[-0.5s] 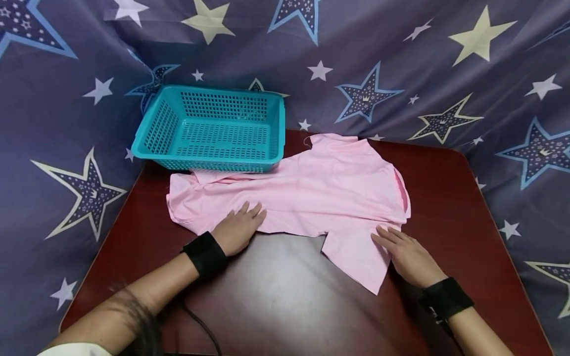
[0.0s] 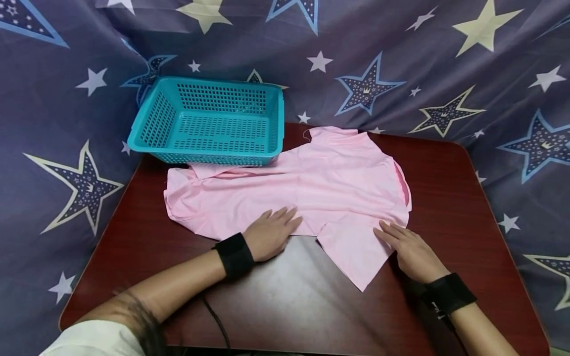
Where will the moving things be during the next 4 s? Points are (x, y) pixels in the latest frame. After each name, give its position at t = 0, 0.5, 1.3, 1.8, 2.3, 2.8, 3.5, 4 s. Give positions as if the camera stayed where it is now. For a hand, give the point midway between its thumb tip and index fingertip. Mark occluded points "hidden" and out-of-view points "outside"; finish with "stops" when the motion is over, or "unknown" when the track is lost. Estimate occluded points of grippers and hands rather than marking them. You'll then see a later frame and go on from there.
pink short-sleeved shirt: (298, 194) (300, 196) (299, 202) (297, 201) (295, 208) (295, 213) (295, 205) (295, 200)
left hand: (285, 226) (313, 240) (339, 255) (337, 266) (244, 241) (196, 278) (210, 260) (199, 225)
right hand: (374, 236) (372, 243) (378, 243) (372, 248) (384, 231) (366, 246) (390, 224) (391, 222)

